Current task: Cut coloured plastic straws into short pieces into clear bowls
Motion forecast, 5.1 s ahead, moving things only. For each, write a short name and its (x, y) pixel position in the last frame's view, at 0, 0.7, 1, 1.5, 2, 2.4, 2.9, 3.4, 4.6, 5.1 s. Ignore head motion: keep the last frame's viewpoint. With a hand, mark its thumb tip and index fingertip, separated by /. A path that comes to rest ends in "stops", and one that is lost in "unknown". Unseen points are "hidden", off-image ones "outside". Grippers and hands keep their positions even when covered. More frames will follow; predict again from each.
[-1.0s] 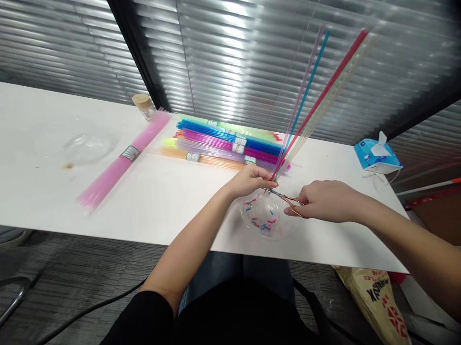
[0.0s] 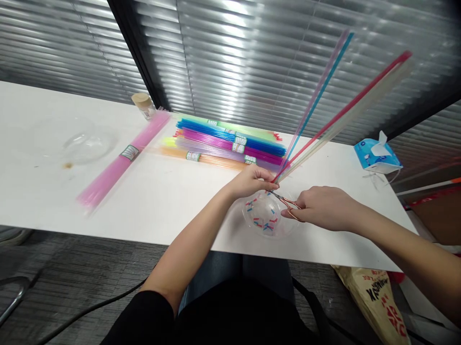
small bunch of mixed-colour straws: (324, 119) (317, 115) (312, 110) (308, 108) (304, 101) (286, 111) (288, 129) (287, 120) (240, 268) (227, 223)
rose-gold scissors: (285, 201) (284, 201) (284, 201) (284, 202) (305, 184) (326, 167) (295, 164) (292, 170) (287, 248) (304, 244)
left hand: (279, 188)/(273, 192) (280, 188)/(275, 192) (280, 188)/(274, 192) (279, 187)/(274, 191) (278, 182)/(273, 187) (276, 182)/(269, 187) (276, 189)/(268, 193) (280, 185)/(277, 189) (288, 203)/(273, 226) (264, 204)/(252, 221)

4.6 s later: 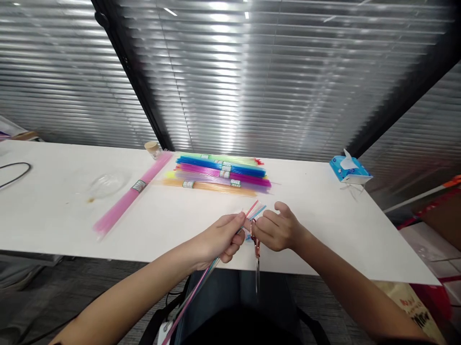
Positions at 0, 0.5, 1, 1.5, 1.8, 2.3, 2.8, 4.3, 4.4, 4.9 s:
small bunch of mixed-colour straws: (212, 265) (208, 234) (203, 234) (200, 233) (194, 231) (197, 221) (200, 213) stops
rose-gold scissors: (257, 252) (276, 251) (260, 241) (260, 237) (261, 235) (263, 239) (265, 238) (263, 236) (262, 235) (259, 234)
left hand: (248, 212)/(243, 233) (237, 216)/(230, 233) (242, 223)/(234, 236) (243, 222)/(232, 237) (242, 225)/(233, 234) (241, 225)/(235, 232) (250, 220)/(237, 231) (248, 213)/(236, 225) (251, 215)/(238, 228) (250, 217)/(239, 230)
right hand: (255, 225)/(260, 234) (266, 271)/(284, 281) (251, 247)/(266, 270) unknown

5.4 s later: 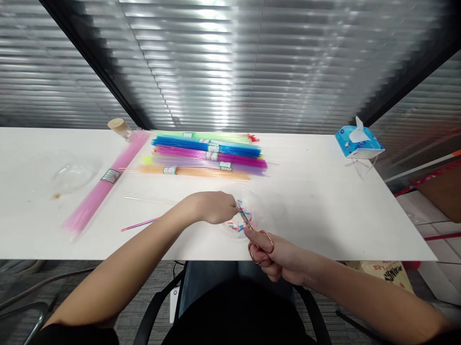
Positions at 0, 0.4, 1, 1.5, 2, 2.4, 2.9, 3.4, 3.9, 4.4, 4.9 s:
small bunch of mixed-colour straws: (181, 214) (182, 213) (182, 213) (181, 213) (183, 217) (184, 218) (184, 217) (185, 217) (186, 214) (184, 215) (191, 221)
rose-gold scissors: (251, 230) (251, 230) (251, 230) (253, 230) (249, 230) (247, 230) (247, 230) (247, 230) (247, 230) (261, 234) (264, 200)
right hand: (245, 226)/(265, 256) (247, 222)/(265, 255) (246, 224)/(266, 255) (247, 226)/(267, 260) (242, 227)/(260, 264) (244, 224)/(258, 261) (241, 227)/(258, 261) (242, 226)/(259, 260) (242, 227)/(259, 261) (246, 239)/(262, 265) (245, 204)/(251, 223)

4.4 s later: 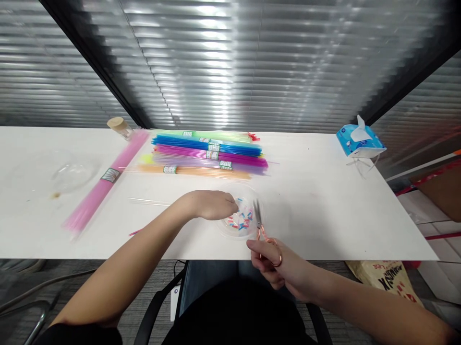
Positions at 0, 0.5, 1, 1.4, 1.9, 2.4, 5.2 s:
small bunch of mixed-colour straws: (184, 215) (191, 221) (193, 221) (198, 214) (182, 215) (182, 220) hidden
rose-gold scissors: (261, 233) (264, 199) (276, 194) (278, 189) (247, 237) (245, 230) (245, 230)
left hand: (237, 206)/(229, 219) (239, 207)/(235, 221) (252, 206)/(242, 223) (247, 207)/(230, 218) (232, 203)/(217, 215) (235, 212)/(221, 225) unknown
right hand: (247, 239)/(262, 265) (246, 204)/(251, 222) (252, 199)/(267, 216) (253, 192)/(271, 211) (236, 247)/(251, 277) (233, 235)/(254, 260) (241, 224)/(261, 260)

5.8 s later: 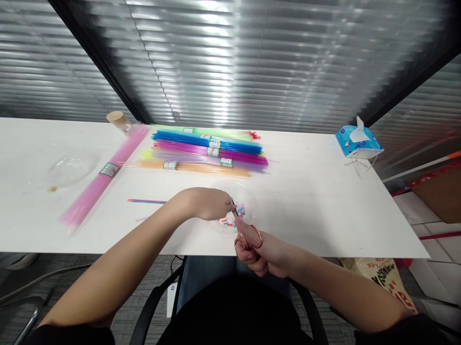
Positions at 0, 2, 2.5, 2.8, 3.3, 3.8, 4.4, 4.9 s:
small bunch of mixed-colour straws: (181, 204) (187, 202) (184, 205) (190, 218) (193, 230) (194, 229) (180, 222) (180, 227)
rose-gold scissors: (240, 224) (242, 226) (261, 224) (267, 207) (273, 212) (268, 206) (257, 258) (247, 249)
left hand: (236, 207)/(224, 220) (235, 211)/(226, 224) (235, 209)/(221, 221) (244, 221)/(236, 235) (253, 233)/(243, 245) (237, 221)/(226, 235) (214, 205)/(208, 220) (216, 211)/(209, 221)
right hand: (236, 216)/(252, 254) (234, 221)/(253, 253) (242, 233)/(257, 255) (245, 216)/(248, 234) (245, 217)/(257, 236) (244, 211)/(257, 227) (243, 274)/(257, 281) (245, 259)/(254, 287)

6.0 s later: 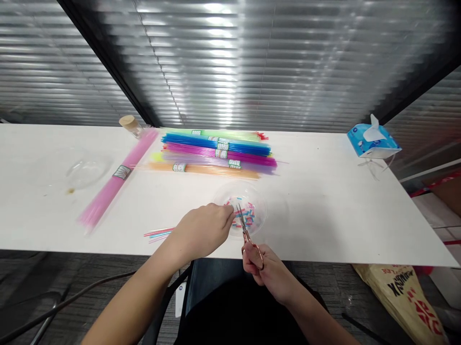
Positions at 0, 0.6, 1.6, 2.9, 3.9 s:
small bunch of mixed-colour straws: (193, 225) (195, 218) (194, 216) (199, 220) (202, 218)

